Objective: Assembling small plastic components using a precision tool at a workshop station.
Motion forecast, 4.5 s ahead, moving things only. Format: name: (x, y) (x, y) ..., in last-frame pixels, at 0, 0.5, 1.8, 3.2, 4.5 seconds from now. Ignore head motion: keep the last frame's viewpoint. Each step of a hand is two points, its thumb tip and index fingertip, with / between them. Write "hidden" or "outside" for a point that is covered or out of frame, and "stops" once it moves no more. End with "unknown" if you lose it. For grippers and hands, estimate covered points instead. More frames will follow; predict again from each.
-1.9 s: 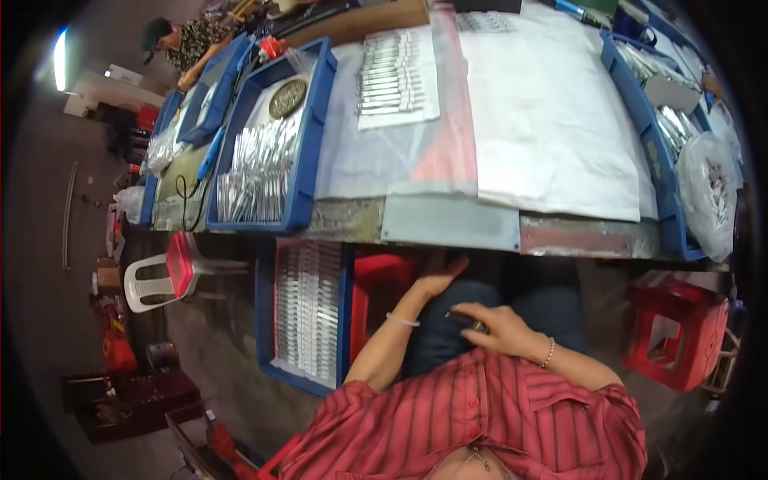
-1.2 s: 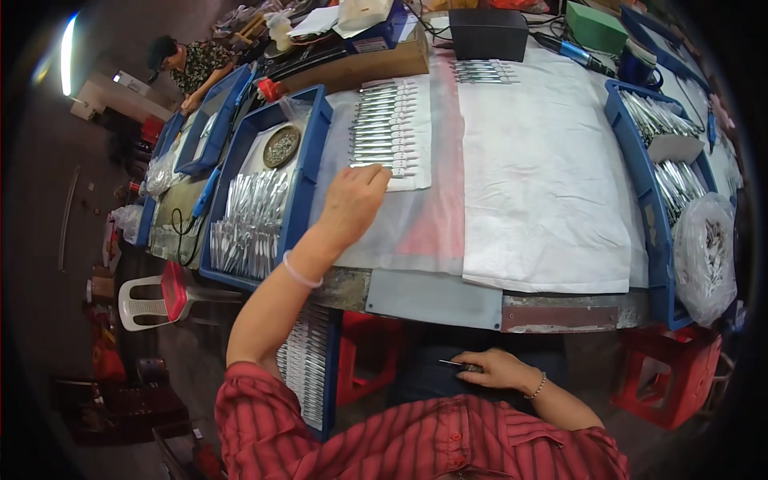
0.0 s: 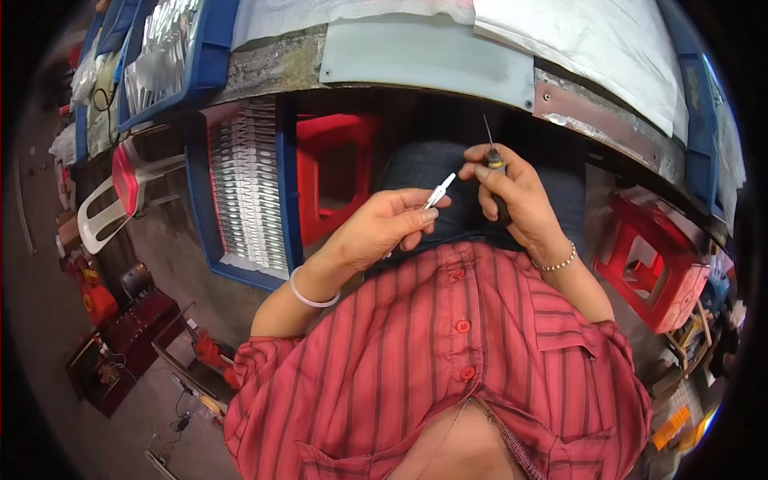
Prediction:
small screwdriver with yellow-gray handle: (493, 154) (492, 146) (491, 185) (482, 178) (486, 179)
silver drawing compass: (432, 200) (440, 179) (446, 179) (447, 176) (455, 171)
left hand: (434, 211)/(447, 206) (440, 183)/(456, 196) (451, 185)/(454, 197) (453, 180)/(456, 195) (460, 177)/(451, 181)
right hand: (478, 169)/(470, 157) (474, 163)/(473, 151) (507, 191)/(498, 182) (505, 193)/(488, 164) (490, 193)/(468, 163)

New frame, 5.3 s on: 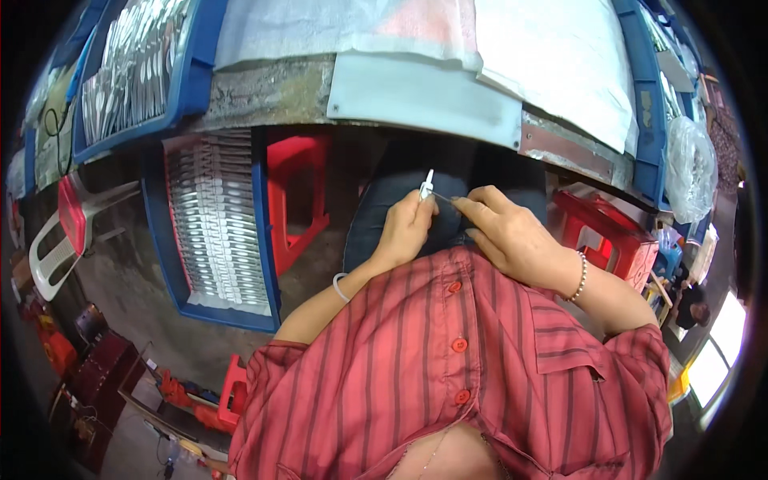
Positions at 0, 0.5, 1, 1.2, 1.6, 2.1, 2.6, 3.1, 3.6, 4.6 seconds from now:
right hand: (479, 231)/(462, 201) (482, 224)/(463, 199) (465, 203)/(457, 194) (471, 218)/(450, 195) (459, 204)/(449, 187) (479, 230)/(458, 204) (467, 210)/(463, 198) (471, 220)/(448, 196) (469, 217)/(458, 191) (475, 219)/(451, 197)

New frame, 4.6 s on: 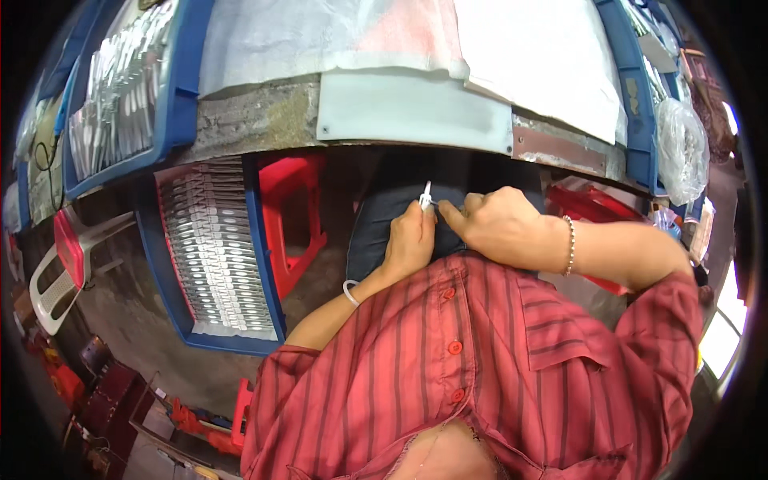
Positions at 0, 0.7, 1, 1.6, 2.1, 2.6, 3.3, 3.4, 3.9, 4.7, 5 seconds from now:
small screwdriver with yellow-gray handle: (457, 208) (455, 205) (440, 195) hidden hidden (468, 225) stops
silver drawing compass: (425, 202) (422, 199) (422, 195) (422, 214) (415, 208) (416, 222) (412, 228) (410, 219) (408, 231) (392, 237) (379, 230)
left hand: (428, 205)/(426, 212) (427, 203)/(425, 211) (427, 200)/(422, 208) (431, 221)/(435, 207) (416, 213)/(416, 207) (411, 224)/(412, 217) (406, 234)/(407, 225) (404, 225)/(406, 216) (400, 241)/(401, 228) (390, 229)/(411, 225) (368, 226)/(395, 231)
right hand: (474, 224)/(448, 203) (468, 223)/(440, 197) (456, 206)/(438, 192) (430, 242)/(430, 248) (410, 239)/(421, 251) (407, 248)/(417, 262) (403, 257)/(409, 268) (400, 251)/(404, 260) (398, 261)/(406, 272) (393, 254)/(394, 264) (406, 250)/(406, 253)

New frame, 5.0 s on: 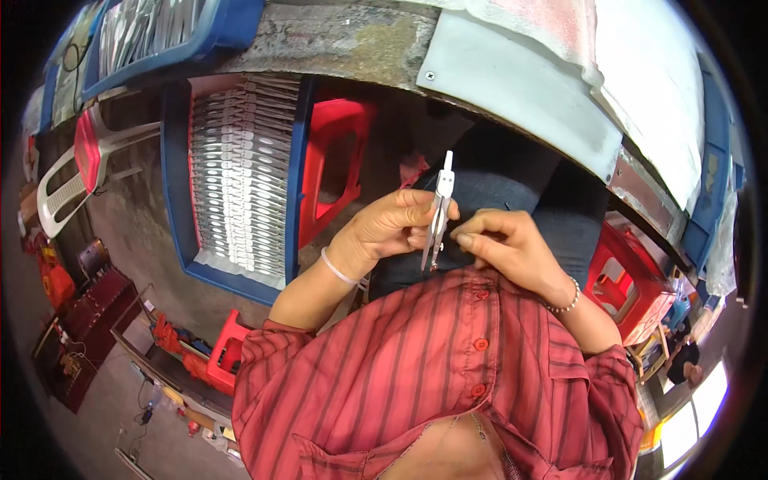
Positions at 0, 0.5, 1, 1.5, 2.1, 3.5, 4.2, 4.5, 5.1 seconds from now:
silver drawing compass: (439, 211) (404, 196) (274, 214) (281, 217) (240, 216) (226, 92) hidden hidden hidden
left hand: (430, 205)/(455, 218) (397, 195)/(415, 208) (282, 220)/(273, 205) (292, 225)/(281, 211) (241, 216)/(239, 199) (224, 90)/(224, 75) (230, 89)/(233, 74) (230, 91)/(231, 77) (230, 83)/(236, 71)
right hand: (463, 243)/(460, 245) (418, 246)/(395, 228) (203, 123)/(197, 114) (223, 78)/(213, 80) (285, 163)/(271, 159) (419, 227)/(408, 215) (419, 223)/(408, 211) (417, 223)/(407, 211) (413, 218)/(405, 206)

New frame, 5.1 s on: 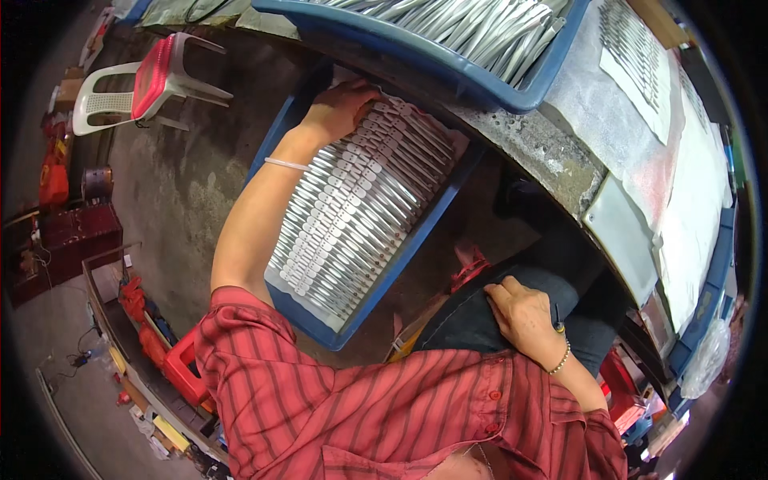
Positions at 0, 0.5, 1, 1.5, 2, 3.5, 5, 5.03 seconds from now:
left hand: (367, 105)/(379, 98) (371, 107)/(381, 98) (374, 109)/(386, 97) (369, 108)/(387, 98) (366, 111)/(386, 103) (397, 158)/(406, 144) (385, 157)/(390, 143) (385, 153)/(391, 139)
right hand: (495, 303)/(492, 291) (495, 301)/(492, 290) (437, 181)/(433, 174) (407, 134)/(411, 126) (458, 235)/(450, 218) (515, 291)/(513, 283) (425, 124)/(420, 113) (428, 124)/(422, 112)

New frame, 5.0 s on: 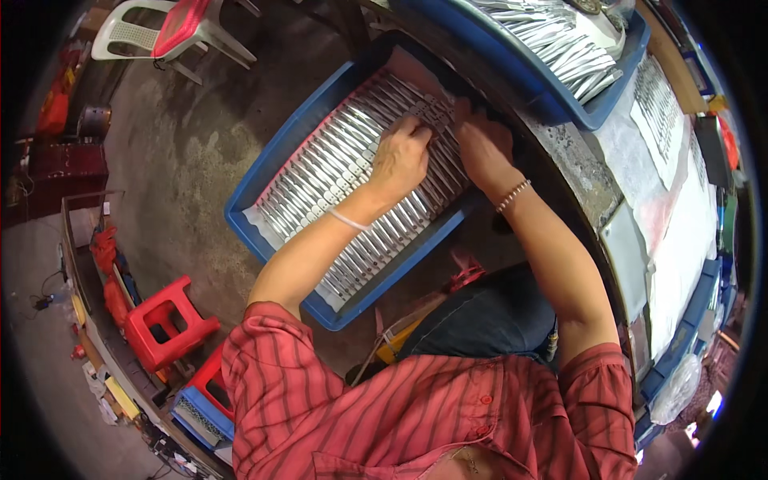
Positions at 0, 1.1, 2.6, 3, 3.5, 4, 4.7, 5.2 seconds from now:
left hand: (422, 142)/(431, 130) (430, 134)/(447, 116) (459, 140)/(459, 136) (454, 148)/(459, 137) (432, 101)/(436, 91) (424, 103)/(434, 96) (437, 147)/(449, 131) (433, 153)/(439, 146)
right hand: (468, 125)/(465, 113) (462, 140)/(461, 131) (484, 314)/(478, 295) (484, 314)/(478, 295) (481, 314)/(477, 295) (481, 309)/(477, 293) (478, 308)/(476, 293) (523, 314)/(522, 296)

